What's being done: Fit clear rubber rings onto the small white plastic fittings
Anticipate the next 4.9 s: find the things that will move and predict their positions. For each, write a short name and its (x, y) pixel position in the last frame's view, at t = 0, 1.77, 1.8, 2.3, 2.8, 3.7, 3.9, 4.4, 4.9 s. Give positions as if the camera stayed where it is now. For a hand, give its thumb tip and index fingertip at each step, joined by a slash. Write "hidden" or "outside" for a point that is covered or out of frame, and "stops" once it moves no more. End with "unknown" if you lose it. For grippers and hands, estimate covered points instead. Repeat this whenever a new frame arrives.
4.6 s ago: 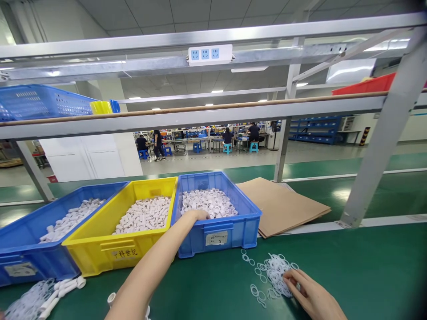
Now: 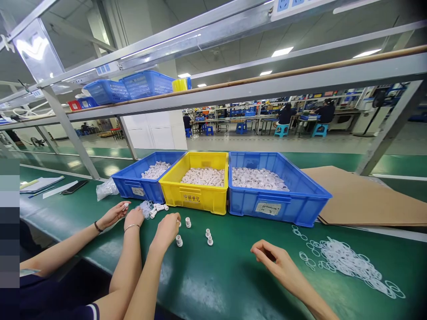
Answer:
small white plastic fitting: hidden (224, 169) (224, 167) (269, 289) (274, 306) (260, 294) (259, 295) (250, 292) (238, 287)
small white plastic fitting: (179, 223) (199, 237) stops
clear rubber ring: hidden hidden hidden hidden (316, 246) (265, 296) (262, 293) (251, 285) (237, 284)
left hand: (179, 221)/(183, 222) (225, 172)/(223, 172) (226, 169)/(224, 170) (277, 281)/(268, 290) (276, 306)/(275, 300) (264, 298)/(264, 292) (260, 296)/(260, 294) (245, 287)/(249, 288) (231, 285)/(236, 290)
right hand: (254, 250)/(256, 258) (336, 267)/(335, 271) (333, 266)/(331, 270) (323, 260)/(323, 265) (317, 249)/(319, 256) (270, 298)/(274, 314) (268, 290)/(278, 308) (266, 289)/(265, 302) (265, 293)/(269, 310)

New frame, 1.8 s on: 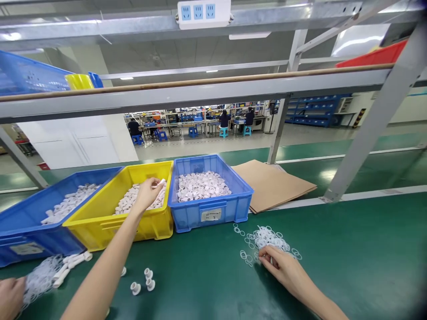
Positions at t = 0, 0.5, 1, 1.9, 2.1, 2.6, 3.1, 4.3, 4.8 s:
small white plastic fitting: (161, 183) outside outside outside outside outside outside outside outside
clear rubber ring: hidden hidden (249, 240) outside outside outside outside hidden hidden
left hand: (162, 186)/(160, 186) outside outside outside outside outside outside outside outside
right hand: (261, 258)/(261, 261) (254, 255)/(255, 259) (250, 244)/(252, 250) outside outside outside outside unknown

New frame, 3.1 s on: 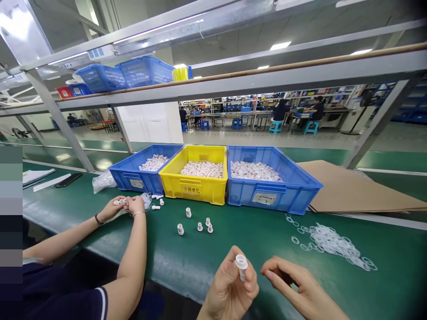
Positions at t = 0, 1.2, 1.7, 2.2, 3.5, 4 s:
small white plastic fitting: (242, 266) (189, 244) stops
left hand: (236, 263)/(240, 268) (190, 243)/(195, 241) (189, 237)/(193, 252) (206, 240)/(207, 258) (236, 251)/(235, 270) (242, 252)/(241, 272)

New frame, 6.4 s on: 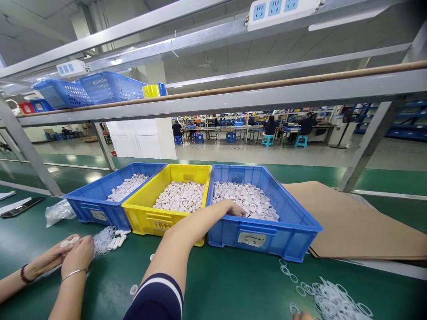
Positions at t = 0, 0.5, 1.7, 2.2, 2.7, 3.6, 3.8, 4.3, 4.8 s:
small white plastic fitting: (152, 261) (152, 261) (152, 261) (148, 262) (193, 266) (194, 307) outside stops
white plastic collar: hidden hidden outside (139, 262) (189, 264) (200, 308) stops
white plastic collar: hidden hidden outside hidden hidden outside outside outside (127, 294)

